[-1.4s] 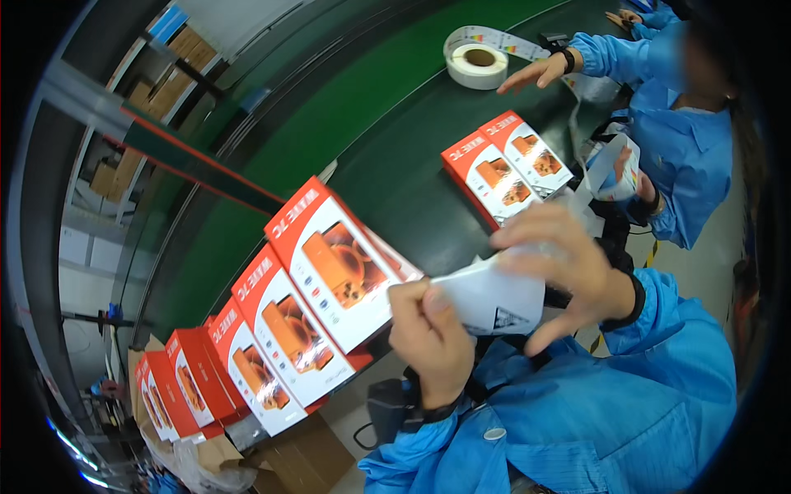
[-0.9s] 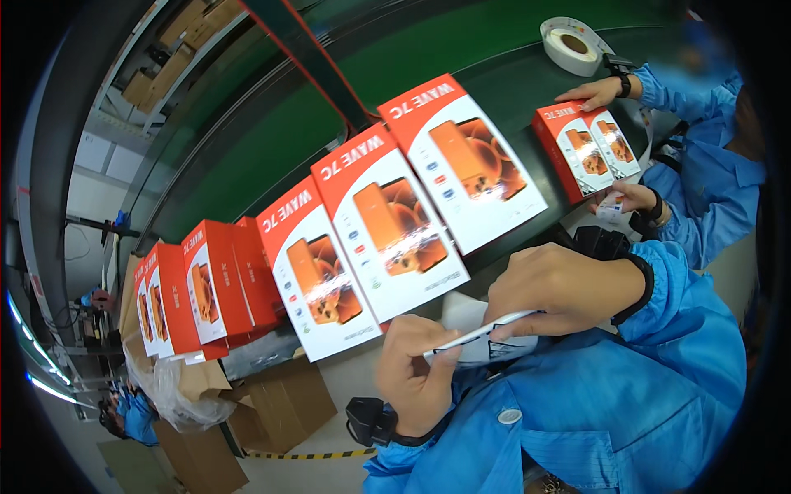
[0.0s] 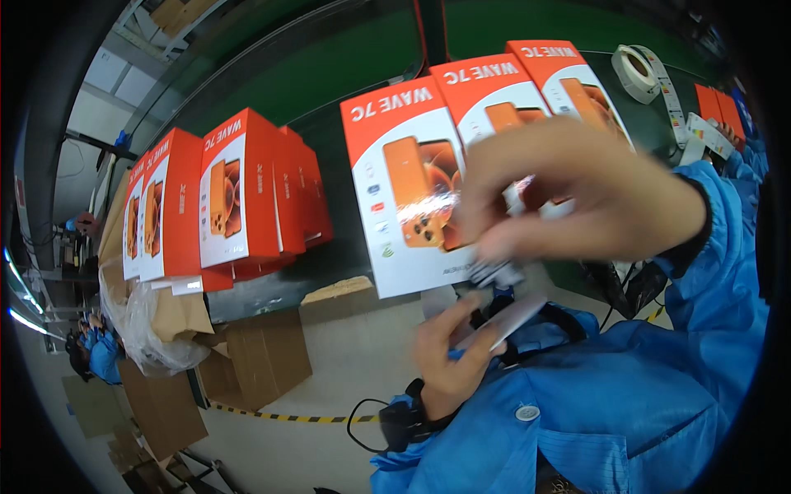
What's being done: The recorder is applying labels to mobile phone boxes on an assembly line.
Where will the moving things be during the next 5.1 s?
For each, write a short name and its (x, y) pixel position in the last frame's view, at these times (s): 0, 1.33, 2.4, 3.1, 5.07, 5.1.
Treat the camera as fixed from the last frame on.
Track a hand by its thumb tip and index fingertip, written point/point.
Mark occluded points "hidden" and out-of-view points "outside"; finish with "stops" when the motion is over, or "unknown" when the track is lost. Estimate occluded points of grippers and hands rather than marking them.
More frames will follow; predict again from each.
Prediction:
white sheet of triangular labels: (501, 324) (512, 299) (669, 323) (690, 354) (498, 287) (499, 287)
black triangular 128GB label: (491, 269) (414, 276) (405, 280) stops
left hand: (499, 333)/(488, 321) (513, 315)/(496, 308) (704, 271)/(693, 287) (716, 344)/(712, 327) (576, 262)/(565, 272) (577, 261)/(566, 272)
right hand: (486, 250)/(496, 231) (410, 241)/(399, 211) (621, 300)/(617, 291) (652, 220)/(641, 232) (515, 224)/(517, 219) (515, 224)/(517, 219)

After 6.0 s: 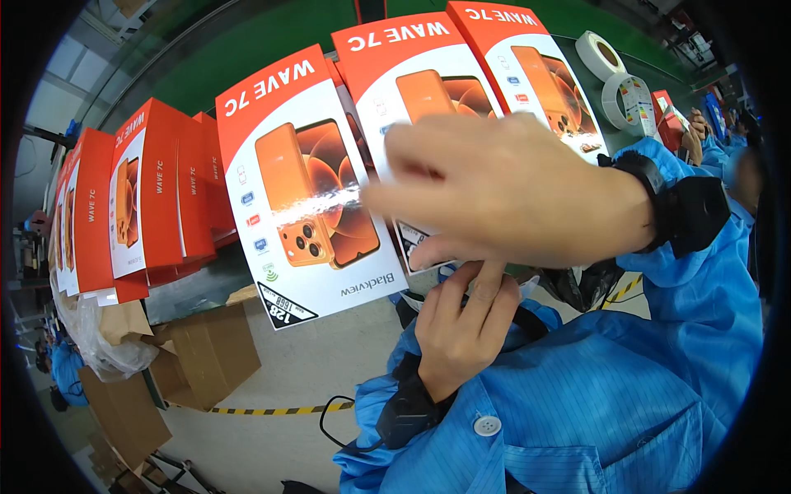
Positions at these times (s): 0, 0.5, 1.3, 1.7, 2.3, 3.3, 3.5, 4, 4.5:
white sheet of triangular labels: (525, 287) (474, 318) (568, 303) (560, 293) (574, 223) (571, 227) stops
black triangular 128GB label: hidden hidden hidden (683, 214) (536, 192) (541, 210) (538, 198) (533, 199) (530, 198)
left hand: (501, 282)/(497, 282) (409, 297)/(406, 291) (568, 302)/(506, 292) (538, 275)/(496, 281) (559, 237)/(559, 237) (558, 241)/(557, 238) stops
right hand: (427, 244)/(407, 191) (504, 352)/(481, 276) (573, 302)/(569, 266) (641, 269)/(653, 225) (540, 178)/(538, 168) (551, 195)/(538, 182) (544, 179)/(538, 167) (540, 187)/(536, 174) (537, 182)/(532, 168)

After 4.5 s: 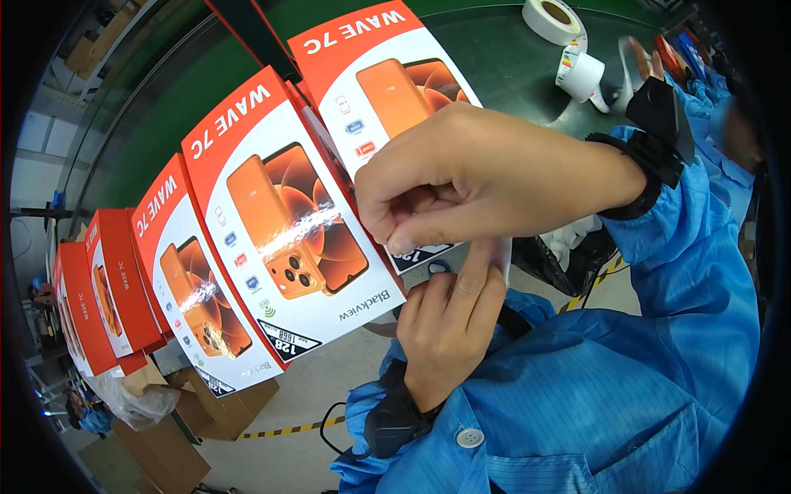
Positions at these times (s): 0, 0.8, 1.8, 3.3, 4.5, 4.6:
white sheet of triangular labels: (502, 259) (334, 410) (553, 188) (379, 315) (353, 348) (339, 354)
red and white phone box: (196, 282) (196, 282) (519, 123) hidden hidden hidden
red and white phone box: (287, 215) (287, 215) (562, 117) hidden hidden hidden
red and white phone box: (393, 99) (393, 99) (595, 103) hidden hidden hidden
black triangular 128GB label: (417, 256) (396, 246) (396, 246) hidden hidden hidden
left hand: (481, 273)/(480, 273) (196, 449)/(193, 402) (540, 161)/(528, 158) (368, 322)/(355, 316) (329, 344)/(330, 339) (316, 354)/(320, 348)
right hand: (406, 248)/(398, 232) (471, 88)/(459, 16) (602, 128)/(600, 99) (240, 315)/(243, 311) (245, 321)/(229, 290) (259, 347)/(234, 315)

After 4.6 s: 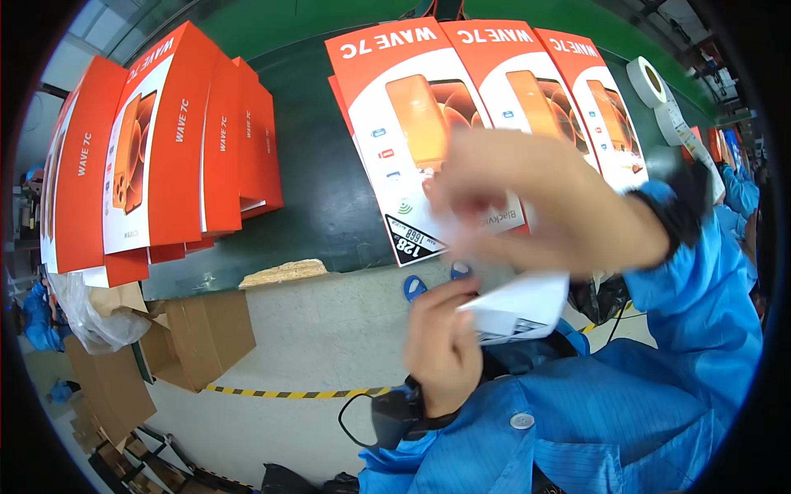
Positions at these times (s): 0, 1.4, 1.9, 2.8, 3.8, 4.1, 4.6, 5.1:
white sheet of triangular labels: (519, 309) (574, 328) (593, 278) (584, 256) (602, 322) (607, 300) (624, 248) (622, 248)
black triangular 128GB label: hidden hidden (594, 226) (528, 230) (533, 215) stops
black triangular 128GB label: hidden hidden hidden hidden hidden (647, 247) (548, 219) (541, 223)
left hand: (488, 306)/(481, 301) (551, 306)/(532, 298) (578, 287)/(581, 275) (567, 274)/(570, 260) (576, 293)/(559, 275) (581, 276)/(570, 280) (622, 264)/(614, 256) (620, 263)/(611, 255)
right hand: (453, 278)/(436, 219) (588, 306)/(583, 283) (584, 215)/(585, 204) (533, 217)/(536, 206) (588, 296)/(592, 274) (708, 219)/(696, 216) (616, 197)/(612, 187) (616, 197)/(614, 189)

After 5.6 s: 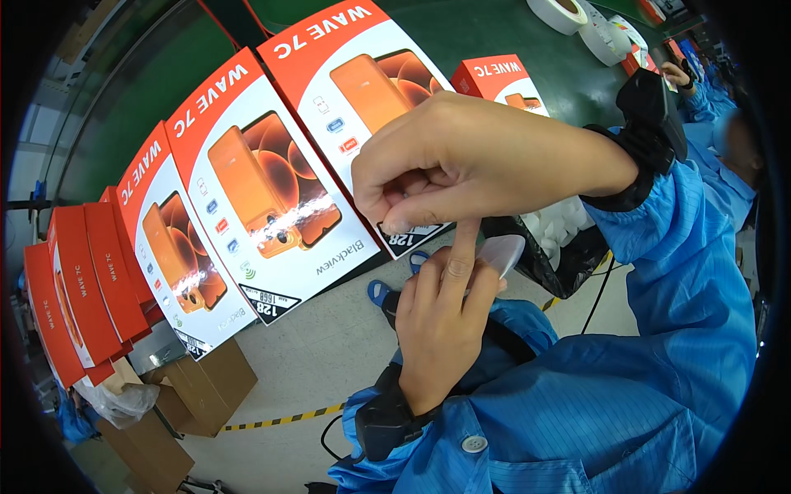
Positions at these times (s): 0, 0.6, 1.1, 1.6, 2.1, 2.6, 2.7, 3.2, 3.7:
white sheet of triangular labels: (498, 257) (522, 288) (260, 364) (582, 157) (583, 152) (570, 237) (539, 253) (366, 379) (341, 330)
red and white phone box: (180, 243) (180, 243) (189, 221) (543, 48) (527, 64) (532, 69) stops
red and white phone box: (267, 185) (267, 185) (302, 162) (599, 64) (581, 73) (575, 69) stops
red and white phone box: (358, 99) (358, 99) (440, 92) (639, 74) (620, 72) (608, 75) stops
left hand: (496, 278)/(477, 272) (487, 322)/(472, 301) (161, 308)/(196, 281) (562, 69)/(558, 83) (561, 85)/(551, 89) (503, 154)/(506, 185) (487, 214)/(466, 207) (326, 346)/(326, 347) (335, 340)/(326, 331)
right hand: (400, 230)/(400, 217) (391, 168)/(390, 118) (485, 122)/(466, 64) (647, 82)/(637, 73) (625, 78)/(619, 65) (591, 243)/(593, 158) (557, 255)/(552, 178) (386, 332)/(362, 315) (221, 311)/(228, 298)

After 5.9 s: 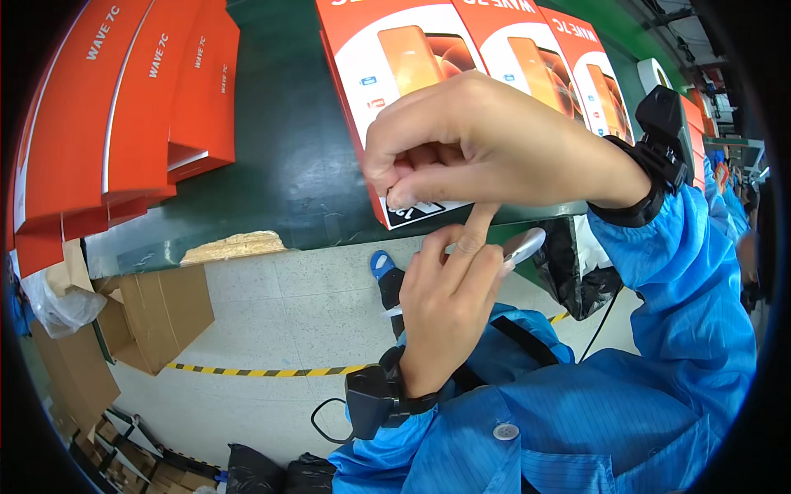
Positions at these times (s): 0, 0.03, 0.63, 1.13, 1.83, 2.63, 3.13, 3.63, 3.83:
white sheet of triangular labels: (522, 248) (522, 249) (496, 304) (519, 308) (567, 241) (570, 253) (569, 266) (594, 287) (596, 285)
black triangular 128GB label: (410, 212) (411, 213) (441, 198) stops
black triangular 128GB label: hidden hidden hidden (616, 238) (518, 197) (528, 182) stops
left hand: (501, 263)/(490, 256) (501, 263)/(489, 256) (454, 272)/(441, 244) (456, 272)/(468, 275) (565, 250)/(549, 252) (553, 260)/(550, 248) (542, 265)/(521, 236) (610, 268)/(556, 277) (588, 257)/(553, 271)
right hand: (398, 200)/(404, 184) (397, 200)/(403, 184) (469, 243)/(467, 201) (636, 231)/(632, 221) (535, 184)/(531, 166) (529, 178)/(533, 140) (581, 298)/(581, 201) (603, 280)/(592, 252) (606, 263)/(610, 239)

